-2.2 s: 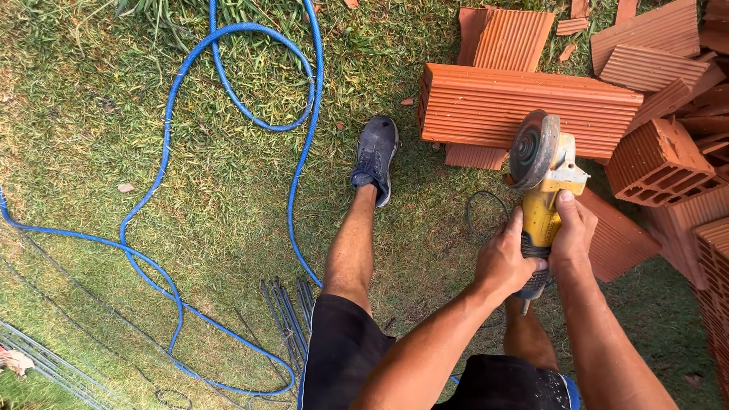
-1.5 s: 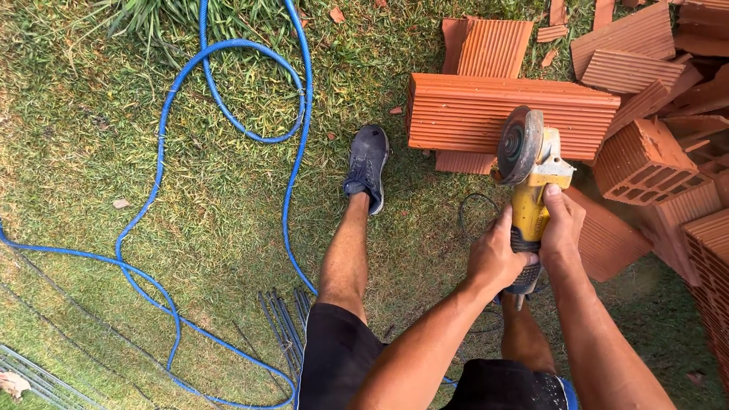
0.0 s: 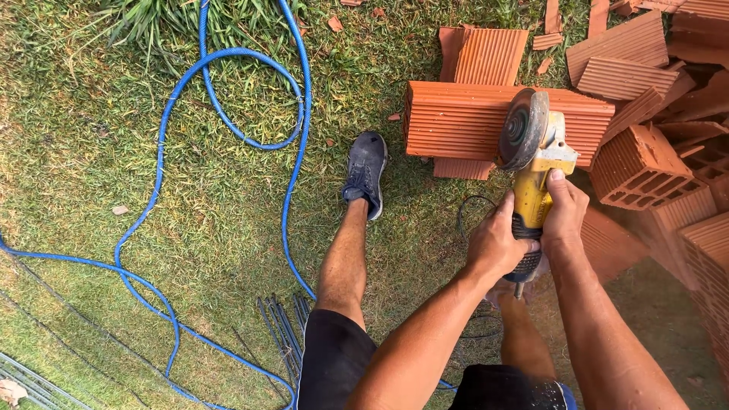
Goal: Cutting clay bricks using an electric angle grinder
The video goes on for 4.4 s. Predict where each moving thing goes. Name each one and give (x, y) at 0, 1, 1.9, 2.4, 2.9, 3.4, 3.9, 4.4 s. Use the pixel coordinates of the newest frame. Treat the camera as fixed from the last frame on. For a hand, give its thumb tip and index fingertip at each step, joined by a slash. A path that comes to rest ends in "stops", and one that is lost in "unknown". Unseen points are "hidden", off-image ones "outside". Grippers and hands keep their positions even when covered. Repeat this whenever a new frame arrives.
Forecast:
yellow angle grinder: (535, 178) (533, 174) (532, 174) (530, 179) (528, 187) (524, 196) (518, 217) (517, 251)
left hand: (536, 243)/(510, 189) (535, 238)/(509, 184) (535, 238)/(509, 185) (532, 242)/(508, 189) (531, 248)/(505, 195) (528, 256)/(502, 204) (522, 274)/(499, 220) (484, 273)/(484, 244)
right hand: (555, 174)/(545, 192) (550, 171)/(540, 188) (550, 169)/(539, 187) (548, 172)/(537, 189) (542, 175)/(533, 192) (539, 185)/(529, 200) (530, 206)/(522, 219) (526, 238)/(515, 250)

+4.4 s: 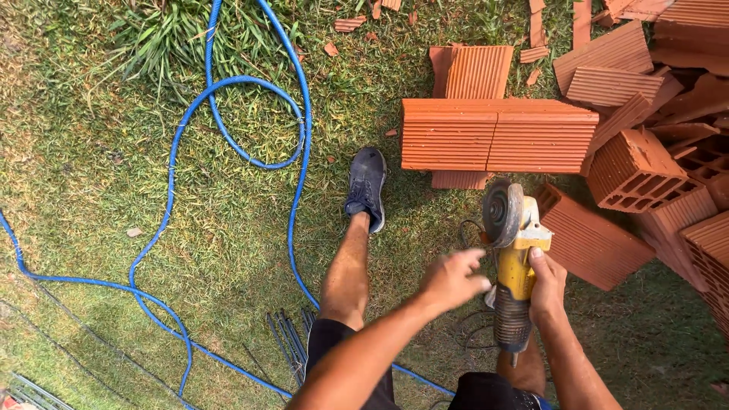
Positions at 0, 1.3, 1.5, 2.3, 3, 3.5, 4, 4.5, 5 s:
yellow angle grinder: (517, 257) (567, 297) (568, 296) (589, 291) (581, 290) (586, 279) (594, 263) (538, 259) (513, 252)
long ribbed clay brick: (497, 136) (498, 151) (494, 159) (480, 181) (485, 163) (498, 145) (500, 132) (497, 143) (497, 143)
left hand: (485, 280)/(483, 251) (467, 194)/(487, 148) (462, 204)/(484, 166) (458, 214)/(483, 195) (462, 193)/(488, 186) (473, 175)/(505, 167) (467, 168)/(504, 159) (513, 302)/(488, 258) (520, 300)/(499, 265)
right hand: (525, 245)/(516, 257) (601, 297)/(577, 286) (605, 296)/(568, 283) (625, 289)/(588, 275) (619, 293)/(576, 274) unknown

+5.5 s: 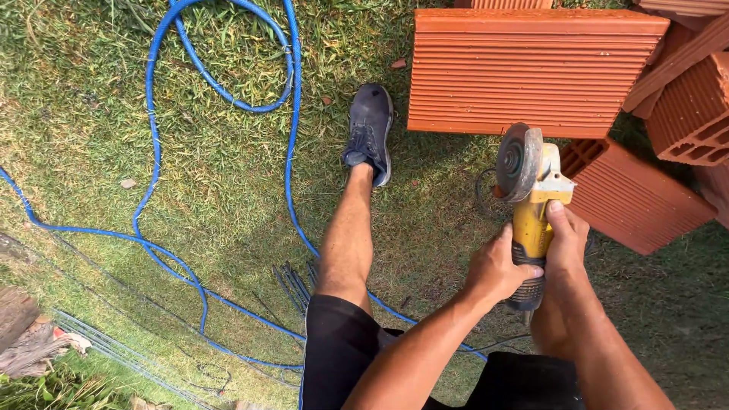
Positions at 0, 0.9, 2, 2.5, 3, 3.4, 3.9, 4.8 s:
yellow angle grinder: (533, 212) (533, 206) (534, 197) (535, 188) (540, 177) (542, 167) (551, 154) (555, 139)
left hand: (538, 270)/(515, 225) (537, 265)/(515, 220) (535, 255)/(516, 211) (536, 249)/(515, 203) (544, 240)/(524, 199) (548, 230)/(525, 192) (557, 218)/(532, 178) (560, 203)/(535, 169)
right hand: (544, 200)/(534, 215) (548, 195)/(538, 210) (548, 186)/(538, 200) (550, 178)/(539, 192) (559, 168)/(544, 177) (565, 158)/(555, 180) (573, 144)/(561, 162) (576, 126)/(570, 154)

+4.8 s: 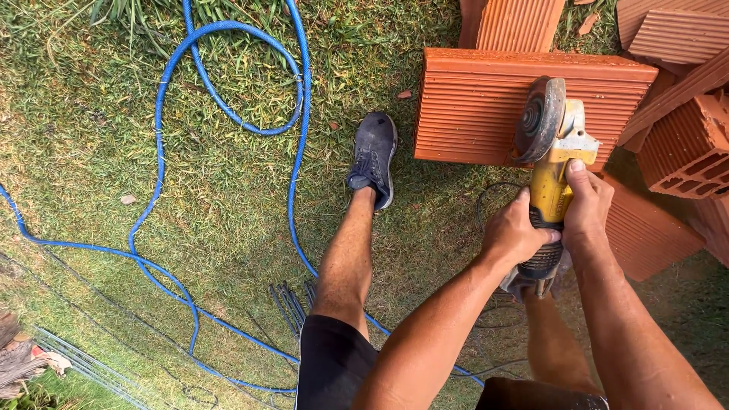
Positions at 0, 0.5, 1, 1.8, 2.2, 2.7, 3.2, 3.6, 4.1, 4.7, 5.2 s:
yellow angle grinder: (554, 173) (555, 163) (556, 160) (562, 145) (558, 157) (549, 174) (544, 186) (539, 199) (531, 212) (518, 238) (553, 245)
left hand: (560, 235)/(535, 201) (561, 227)/(536, 195) (562, 224)/(537, 191) (569, 213)/(546, 181) (563, 222)/(541, 192) (554, 237)/(535, 204) (550, 246)/(530, 214) (543, 256)/(520, 212) (536, 269)/(515, 225) (526, 291)/(505, 253) (556, 312)/(526, 251)
right hand: (573, 162)/(567, 187) (575, 152)/(574, 182) (575, 147)/(567, 174) (583, 131)/(579, 164) (577, 143)/(569, 169) (567, 161)/(555, 179) (561, 171)/(547, 184) (546, 180)/(537, 199) (542, 197)/(533, 212) (530, 224)/(522, 235) (581, 243)/(561, 238)

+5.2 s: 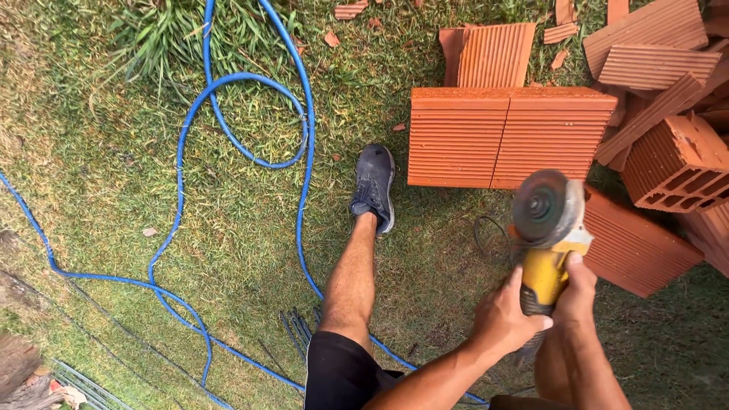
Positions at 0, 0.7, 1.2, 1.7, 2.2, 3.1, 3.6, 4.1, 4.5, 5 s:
yellow angle grinder: (544, 257) (659, 165) (617, 241) (648, 263) (639, 298) (563, 268) (532, 238) (534, 232) (535, 231) (538, 224)
long ribbed clay brick: (507, 138) (507, 138) (505, 134) (521, 134) (562, 90) (532, 123) stops
left hand: (550, 321)/(520, 264) (476, 145)/(488, 55) (469, 125)/(469, 74) (490, 143)/(483, 79) (498, 130)/(550, 38) (546, 333)/(513, 272) (529, 322)/(507, 263) (529, 311)/(507, 255) (531, 309)/(509, 252) (533, 304)/(514, 252)
right hand: (572, 255)/(554, 252) (712, 160)/(672, 144) (663, 242)/(613, 227) (684, 265)/(624, 246) (691, 301)/(624, 278) (594, 260)/(570, 261) (549, 234)/(536, 245) (553, 225)/(538, 239) (554, 223)/(540, 238) (559, 218)/(544, 232)

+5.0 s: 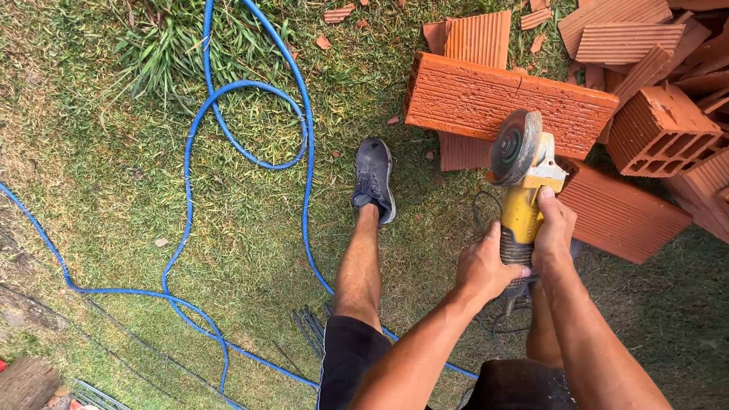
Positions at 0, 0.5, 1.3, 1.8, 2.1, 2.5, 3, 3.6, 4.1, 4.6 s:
yellow angle grinder: (524, 197) (525, 192) (525, 188) (527, 181) (529, 175) (529, 170) (529, 167) (525, 177) (518, 193) (527, 175)
left hand: (523, 268)/(503, 223) (522, 266)/(503, 222) (521, 260)/(503, 216) (521, 254)/(502, 210) (523, 248)/(505, 206) (522, 243)/(503, 199) (524, 245)/(501, 198) (521, 252)/(502, 206) (516, 264)/(498, 221) (524, 249)/(505, 206)
right hand: (544, 191)/(532, 206) (548, 188)/(536, 203) (547, 182)/(535, 197) (547, 176)/(534, 192) (548, 168)/(533, 185) (546, 161)/(531, 178) (545, 157)/(531, 175) (541, 166)/(528, 184) (535, 184)/(525, 201) (544, 166)/(532, 183)

